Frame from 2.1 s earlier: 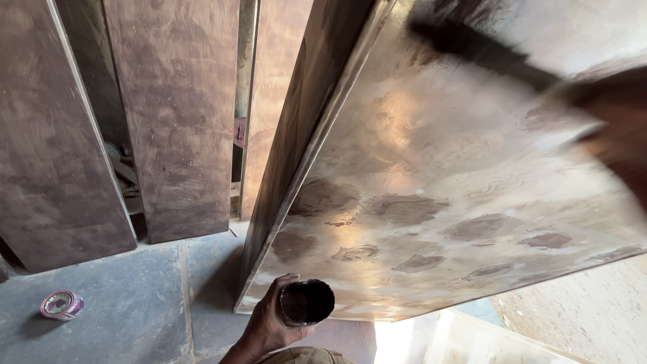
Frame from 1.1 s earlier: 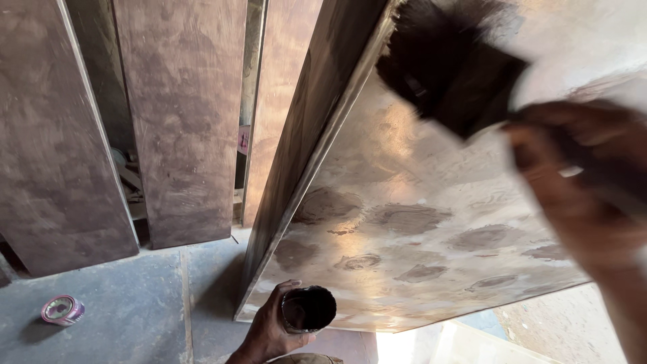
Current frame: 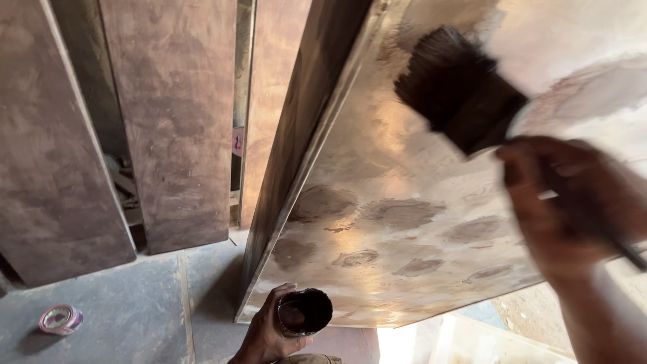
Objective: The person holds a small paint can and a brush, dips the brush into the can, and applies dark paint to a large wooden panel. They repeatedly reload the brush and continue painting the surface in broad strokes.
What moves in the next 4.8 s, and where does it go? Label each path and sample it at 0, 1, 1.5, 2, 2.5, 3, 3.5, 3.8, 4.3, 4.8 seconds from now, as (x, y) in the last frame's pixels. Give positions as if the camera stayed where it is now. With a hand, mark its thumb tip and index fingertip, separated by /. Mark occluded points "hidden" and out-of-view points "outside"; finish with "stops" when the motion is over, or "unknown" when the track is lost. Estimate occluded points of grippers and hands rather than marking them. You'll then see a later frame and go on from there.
open can of dark paint: (303, 312) (330, 313) (391, 314) (409, 337) (358, 358) (361, 324) (377, 303) (370, 301) (283, 280) (212, 210)
wide paint brush: (490, 113) (535, 82) (493, 258) (475, 329) outside (449, 362) outside (439, 350) (396, 348) (341, 345)
left hand: (311, 342)/(291, 289) (336, 343)/(318, 288) (397, 346)/(376, 293) (420, 356)/(387, 323) outside/(345, 346) (373, 337)/(343, 314) (388, 325)/(359, 288) (381, 324)/(352, 286) (288, 302)/(263, 264) (215, 233)/(198, 190)
right hand: (501, 156)/(522, 147) (525, 156)/(533, 146) (524, 197)/(518, 184) unknown

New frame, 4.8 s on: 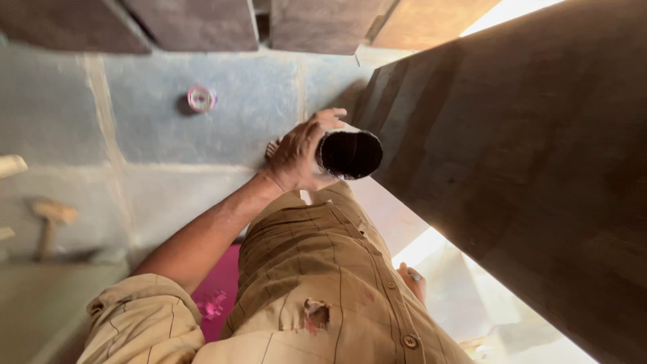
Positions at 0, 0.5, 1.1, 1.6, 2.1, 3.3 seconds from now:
open can of dark paint: (349, 154) (408, 105) (426, 57) (387, 129) (343, 186) (335, 229)
wide paint brush: (414, 275) (389, 254) (352, 224) (372, 191) (344, 231) (323, 281)
left hand: (345, 177)/(340, 124) (385, 135)/(412, 60) (391, 83)/(451, 19) (355, 138)/(421, 105) (311, 182)/(372, 172) outside
right hand: (401, 250)/(390, 261) (383, 223)/(368, 235) (355, 205)/(340, 214) (388, 190)/(349, 188) (350, 210)/(326, 214) (343, 246)/(325, 243)

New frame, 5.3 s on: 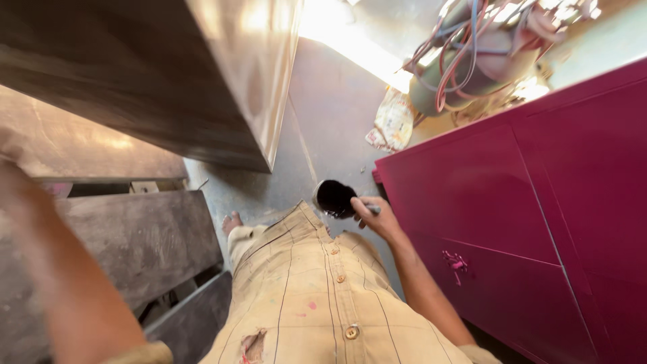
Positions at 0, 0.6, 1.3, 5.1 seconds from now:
open can of dark paint: (335, 198) (340, 159) (338, 100) hidden
wide paint brush: (368, 208) (373, 163) (360, 98) hidden
small white and pink paint tin: hidden hidden (305, 221) (332, 259)
left hand: (18, 134)/(30, 148) (285, 226)/(270, 224) (367, 177)/(364, 184) (341, 244)/(327, 257)
right hand: (352, 199)/(353, 212) (358, 153)/(362, 170) (348, 94)/(356, 104) unknown

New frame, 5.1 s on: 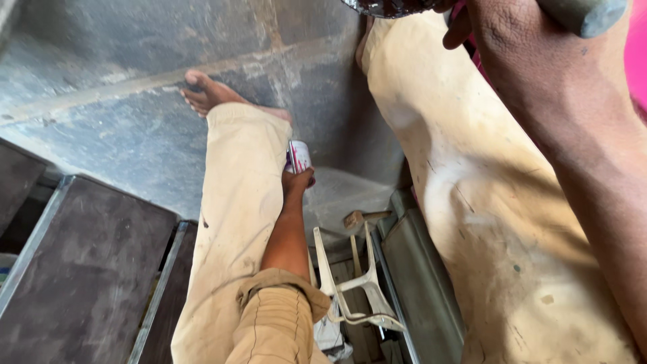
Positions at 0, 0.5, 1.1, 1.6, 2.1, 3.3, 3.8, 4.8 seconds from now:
small white and pink paint tin: (298, 159) (330, 91) (327, 76) hidden hidden hidden hidden hidden
left hand: (320, 159)/(288, 160) (347, 84)/(290, 88) (338, 67)/(307, 62) (297, 5)/outside unknown

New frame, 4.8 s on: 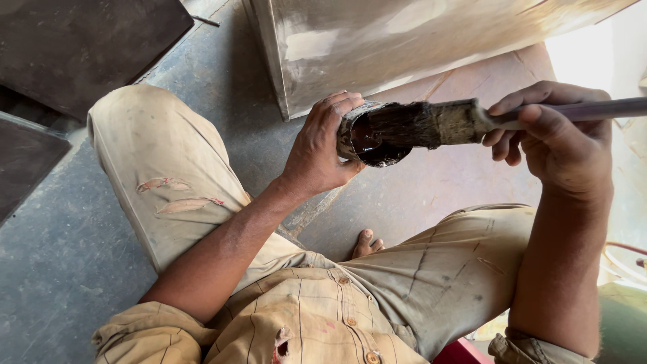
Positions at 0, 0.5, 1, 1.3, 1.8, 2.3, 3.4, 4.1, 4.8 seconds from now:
open can of dark paint: (374, 135) (361, 116) (370, 137) (362, 141) (370, 147) (376, 153) (384, 163) (389, 166) (387, 169)
wide paint brush: (465, 121) (486, 116) outside outside hidden outside hidden outside hidden
left hand: (367, 162)/(358, 101) (368, 150)/(344, 89) (378, 173)/(355, 114) (369, 175)/(351, 112) (375, 182)/(358, 115) (380, 189)/(367, 118) (389, 199)/(376, 132) (389, 205)/(378, 139) (382, 207)/(371, 141)
right hand: (524, 108)/(500, 117) (548, 104)/(523, 107) outside outside outside outside outside outside unknown

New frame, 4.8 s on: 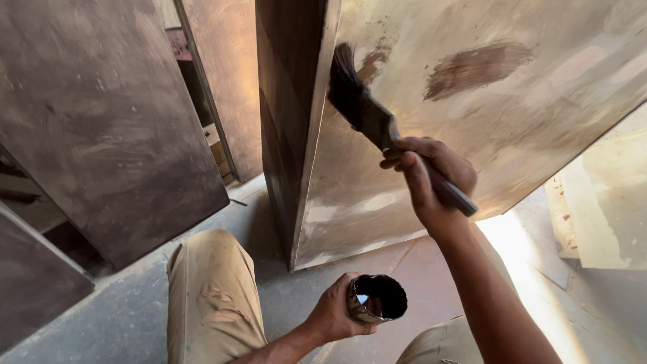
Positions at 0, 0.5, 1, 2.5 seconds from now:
wide paint brush: (377, 123) (374, 131) (372, 125) (411, 237)
right hand: (424, 141)/(417, 134) (421, 144)/(414, 138) (424, 136)/(414, 129) (504, 230)/(440, 236)

